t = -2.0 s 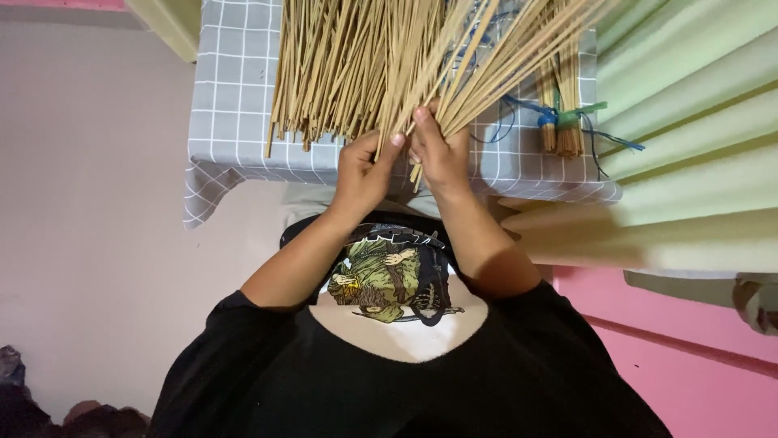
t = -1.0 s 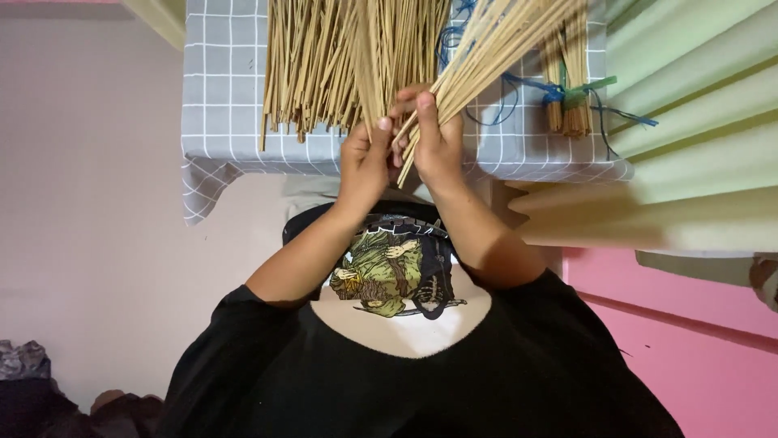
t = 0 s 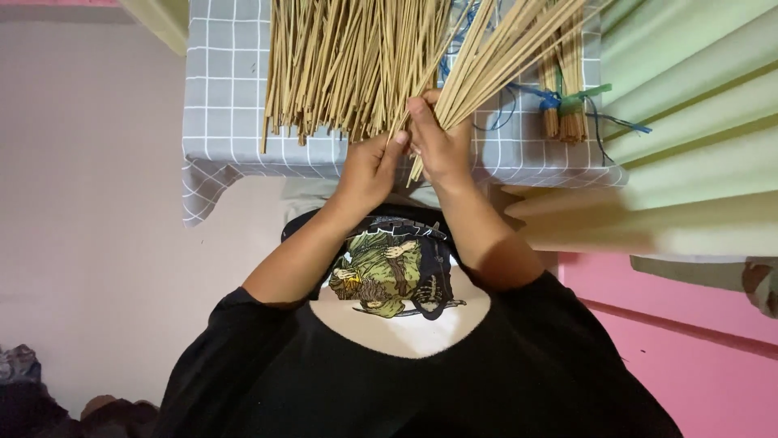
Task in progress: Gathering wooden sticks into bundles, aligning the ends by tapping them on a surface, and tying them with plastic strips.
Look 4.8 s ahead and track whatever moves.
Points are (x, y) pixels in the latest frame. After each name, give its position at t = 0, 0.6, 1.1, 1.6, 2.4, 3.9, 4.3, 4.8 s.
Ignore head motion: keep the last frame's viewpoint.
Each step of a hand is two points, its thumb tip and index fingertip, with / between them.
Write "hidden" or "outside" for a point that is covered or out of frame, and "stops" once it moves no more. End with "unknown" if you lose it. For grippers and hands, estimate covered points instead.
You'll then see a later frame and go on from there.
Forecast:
bundle of wooden sticks: (501, 56) (514, 57) (502, 55) (511, 52) (576, 16) (425, 54) (504, 40) (614, 10)
left hand: (402, 137)/(402, 164) (406, 144)/(406, 173) (404, 142)/(405, 166) (400, 138)/(396, 170) (417, 142)/(409, 142) (439, 146)/(430, 175) (406, 117)/(416, 85) (277, 46)/(262, 60)
right hand: (421, 99)/(420, 101) (424, 102)/(436, 81) (423, 89)/(422, 84) (446, 92)/(431, 99) (480, 82)/(478, 88) (395, 209)/(389, 212) (430, 147)/(431, 115) (511, 72)/(503, 95)

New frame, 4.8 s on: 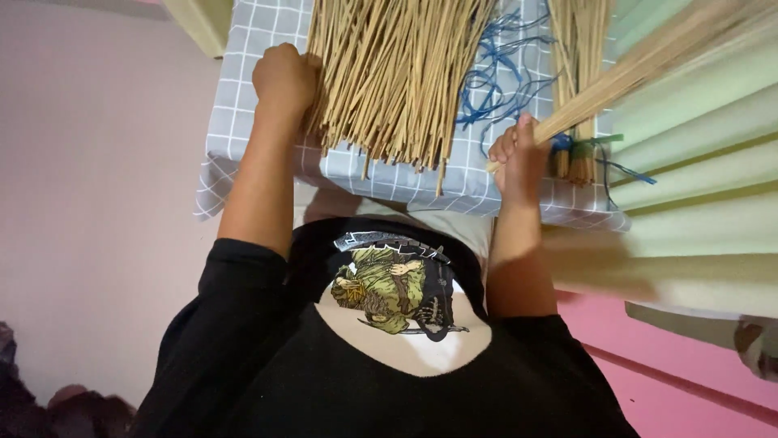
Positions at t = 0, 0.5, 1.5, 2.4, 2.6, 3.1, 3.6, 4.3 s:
bundle of wooden sticks: (626, 75) (623, 90) (591, 86) (560, 51) (543, 51) (553, 72) (554, 85) (662, 121)
left hand: (310, 64)/(294, 75) (308, 71)/(291, 79) (302, 77)/(315, 78) (411, 122)/(417, 138) (431, 141)/(430, 155) (419, 134)/(427, 146) (405, 131)/(421, 145) (348, 95)/(354, 95)
right hand: (527, 117)/(518, 136) (528, 119)/(521, 140) (514, 114)/(495, 122) (469, 110)/(455, 117) (443, 118)/(441, 128) (460, 112)/(450, 127) (475, 111)/(452, 131) (611, 101)/(587, 114)

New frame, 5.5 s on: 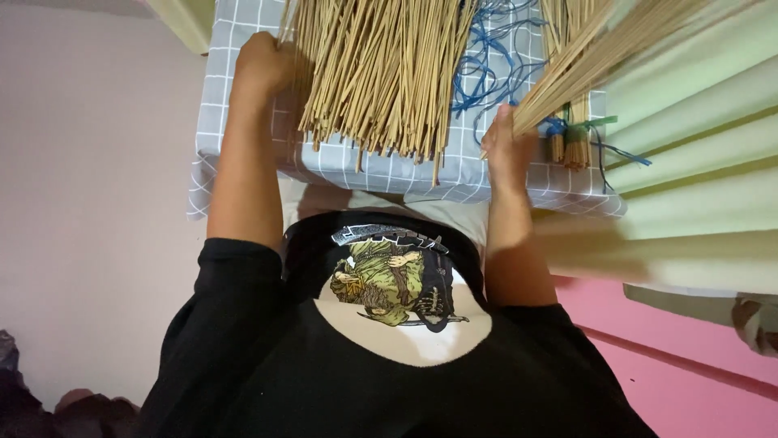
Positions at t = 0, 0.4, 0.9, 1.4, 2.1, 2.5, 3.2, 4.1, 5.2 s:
bundle of wooden sticks: (590, 61) (580, 64) (535, 87) (624, 81) (540, 81) (541, 80) (566, 54) (491, 61) (506, 61)
left hand: (286, 53)/(279, 54) (210, 67)/(233, 74) (432, 159)/(427, 151) (281, 40)/(265, 54) (287, 43)/(291, 51) (258, 38)/(260, 59) (359, 73)/(372, 75) (405, 111)/(411, 119) (419, 128)/(425, 138)
right hand: (504, 104)/(498, 121) (505, 103)/(495, 120) (448, 123)/(433, 130) (554, 92)/(560, 81) (494, 98)/(494, 105) (497, 96)/(495, 102) (524, 45)/(519, 46) (432, 93)/(428, 96) (432, 104)/(436, 100)

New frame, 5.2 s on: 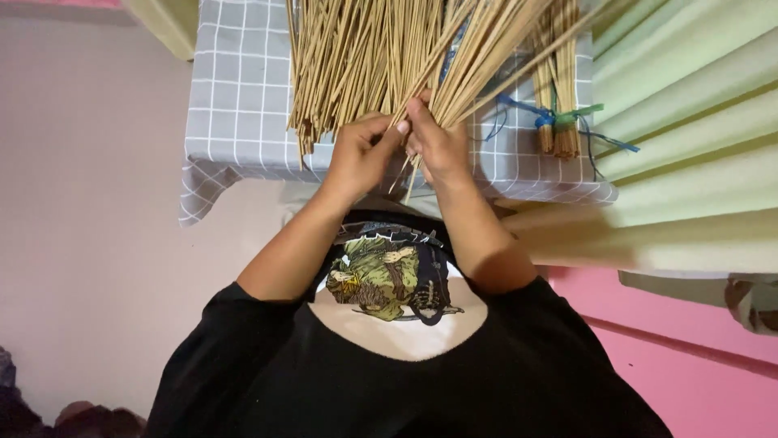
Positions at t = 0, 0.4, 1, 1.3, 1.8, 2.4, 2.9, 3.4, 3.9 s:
bundle of wooden sticks: (489, 55) (502, 46) (536, 60) (523, 49) (560, 59) (491, 54) (366, 63) (324, 76) (333, 81)
left hand: (405, 125)/(412, 135) (381, 114)/(396, 113) (370, 110)/(393, 112) (398, 134)/(411, 128) (405, 144)/(403, 105) (429, 135)/(417, 84) (369, 101)/(397, 42) (322, 51)/(354, 40) (314, 49)/(329, 43)
right hand: (418, 101)/(422, 97) (447, 84)/(428, 102) (446, 89)/(445, 81) (450, 84)/(452, 64) (510, 59)/(512, 57) (456, 88)/(461, 93) (427, 109)/(415, 87) (395, 146)/(398, 103) (508, 108)/(527, 70)

